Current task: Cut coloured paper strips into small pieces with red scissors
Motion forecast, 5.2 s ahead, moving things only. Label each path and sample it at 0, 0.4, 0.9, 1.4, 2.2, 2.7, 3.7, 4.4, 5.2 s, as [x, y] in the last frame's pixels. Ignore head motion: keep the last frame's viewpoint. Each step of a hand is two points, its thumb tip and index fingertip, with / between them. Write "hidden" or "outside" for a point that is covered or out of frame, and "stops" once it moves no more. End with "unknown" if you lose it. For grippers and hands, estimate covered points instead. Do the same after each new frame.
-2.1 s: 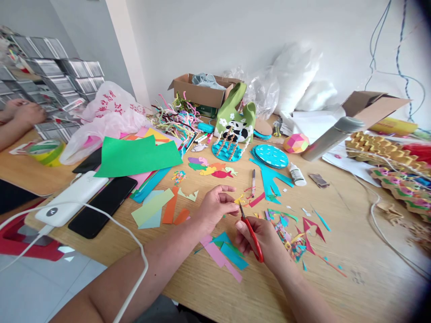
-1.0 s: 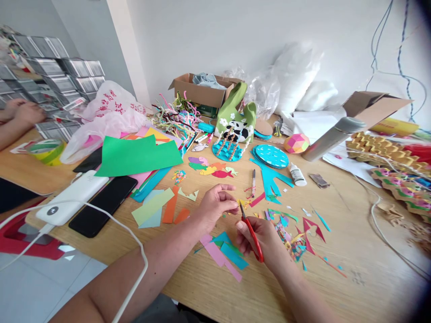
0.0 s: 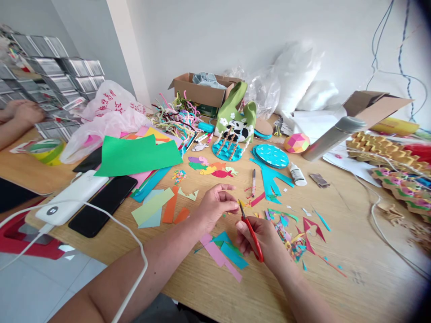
red scissors: [251, 231] [252, 231] [251, 231] [251, 231] [251, 230] [251, 231] [250, 231] [251, 229] [264, 222]
left hand: [241, 205]/[236, 188] [241, 206]/[236, 189] [242, 206]/[236, 189] [240, 204]/[235, 188] [240, 205]/[235, 188] [240, 203]/[235, 188] [239, 202]/[234, 187] [236, 199]/[231, 185] [223, 203]/[225, 190]
right hand: [233, 222]/[241, 238] [233, 222]/[241, 238] [234, 223]/[242, 238] [233, 224]/[241, 239] [232, 223]/[240, 238] [232, 222]/[240, 238] [232, 223]/[240, 240] [233, 221]/[241, 238] [249, 210]/[250, 225]

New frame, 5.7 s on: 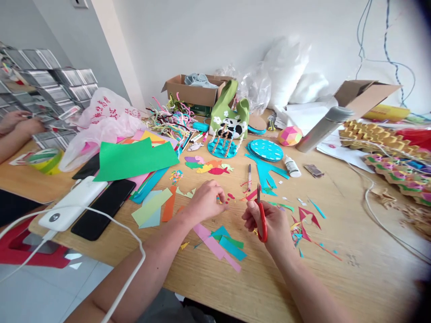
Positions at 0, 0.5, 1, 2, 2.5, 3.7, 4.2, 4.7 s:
red scissors: [261, 213] [261, 212] [260, 215] [257, 209] [259, 217] [245, 223] stops
yellow paper strip: hidden [225, 206] [232, 196] [242, 196] [240, 201] [231, 192] stops
left hand: [227, 205]/[223, 202] [222, 206]/[222, 209] [232, 193]/[230, 195] [241, 200]/[241, 200] [242, 205]/[239, 208] [234, 196]/[231, 197] stops
right hand: [246, 201]/[247, 217] [245, 202]/[248, 217] [241, 212]/[242, 213] [243, 210]/[242, 213] [236, 213]/[247, 212] [230, 217]/[236, 226] [230, 213]/[237, 226] [231, 213]/[233, 225]

